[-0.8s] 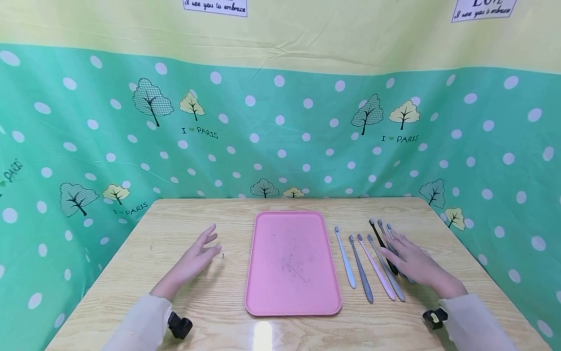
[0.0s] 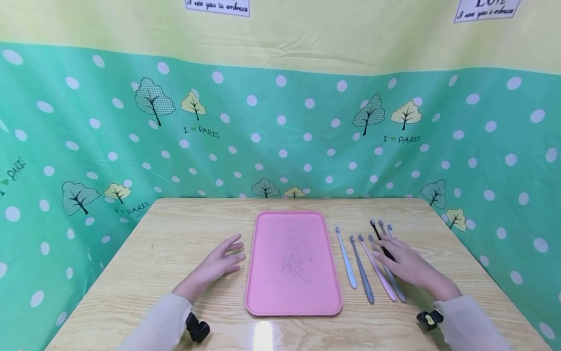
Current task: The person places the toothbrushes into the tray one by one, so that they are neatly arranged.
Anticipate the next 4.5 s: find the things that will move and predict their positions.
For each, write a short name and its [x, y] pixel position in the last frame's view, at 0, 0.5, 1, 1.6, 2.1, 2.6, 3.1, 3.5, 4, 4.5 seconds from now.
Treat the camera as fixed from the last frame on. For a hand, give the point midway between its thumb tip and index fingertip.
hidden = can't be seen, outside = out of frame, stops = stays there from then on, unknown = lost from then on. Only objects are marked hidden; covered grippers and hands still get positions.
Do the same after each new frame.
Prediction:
light blue toothbrush: [346, 258] [346, 258] [346, 258] [346, 258] [345, 259] [344, 259] [345, 258] [340, 251] [326, 251] [307, 255]
left hand: [237, 246] [246, 254] [249, 256] stops
right hand: [373, 248] [365, 253] [355, 258] [347, 265] [345, 267] [342, 268] [343, 268] [340, 261] [325, 261] [306, 266]

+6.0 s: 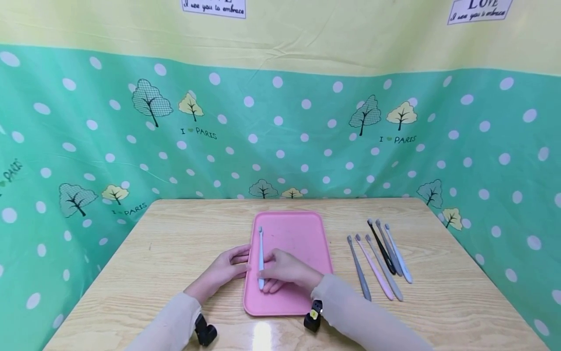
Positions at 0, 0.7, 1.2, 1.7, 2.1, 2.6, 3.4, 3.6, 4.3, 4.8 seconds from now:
right hand: [255, 272] [252, 272] [252, 271] [255, 270] [264, 265] [286, 268] [329, 275] [339, 275] [357, 276] [357, 276]

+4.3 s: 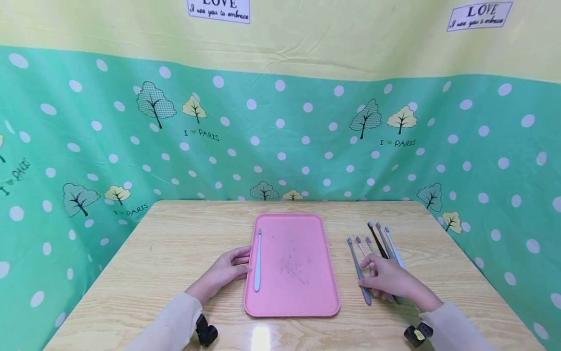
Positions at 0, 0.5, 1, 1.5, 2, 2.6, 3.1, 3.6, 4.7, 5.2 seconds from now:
dark gray toothbrush: [359, 271] [359, 271] [357, 271] [356, 271] [354, 267] [338, 259] [320, 259] [305, 259] [274, 259] [269, 259]
right hand: [357, 278] [357, 277] [354, 280] [354, 280] [351, 274] [335, 266] [317, 268] [302, 269] [271, 271] [264, 270]

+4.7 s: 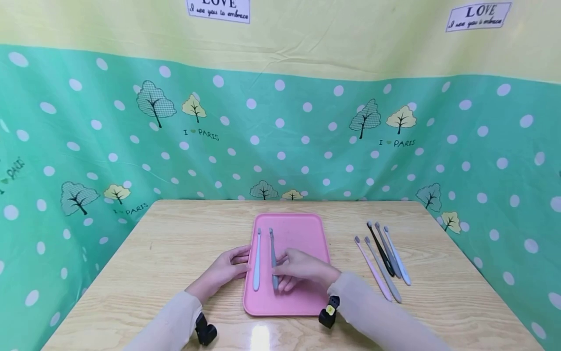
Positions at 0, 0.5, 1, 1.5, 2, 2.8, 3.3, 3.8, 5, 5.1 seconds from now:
right hand: [270, 270] [263, 269] [261, 270] [262, 270] [261, 269] [262, 269] [263, 270] [272, 270] [323, 269] [325, 270]

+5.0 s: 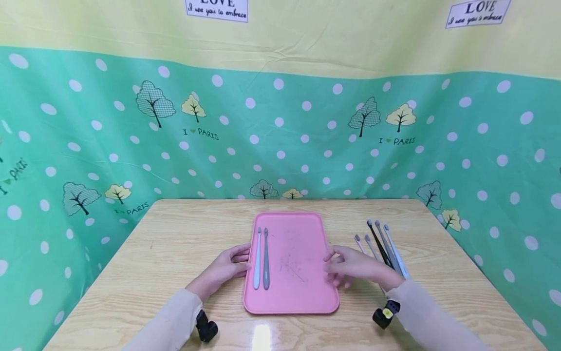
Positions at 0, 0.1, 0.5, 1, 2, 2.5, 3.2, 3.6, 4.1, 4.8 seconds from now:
pink toothbrush: [363, 251] [363, 251] [363, 251] [363, 251] [373, 269] [370, 267] [371, 266] [371, 266] [361, 259] [329, 255]
right hand: [322, 268] [325, 268] [340, 268] [365, 267] [375, 276] [373, 276] [372, 279] [370, 279] [361, 271] [333, 266]

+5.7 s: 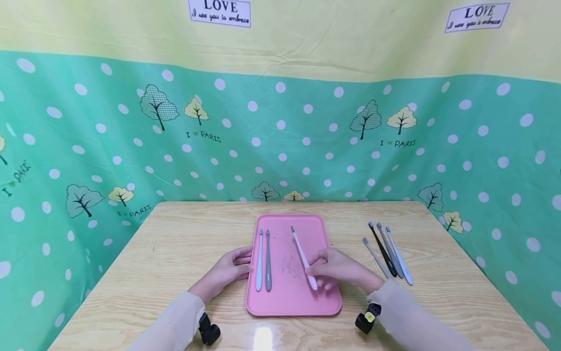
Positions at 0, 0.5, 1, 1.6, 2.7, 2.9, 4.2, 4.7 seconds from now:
pink toothbrush: [303, 257] [292, 258] [283, 258] [279, 259] stops
right hand: [305, 272] [291, 274] [281, 273] [276, 275] [275, 272] [275, 272] [303, 266] [320, 270]

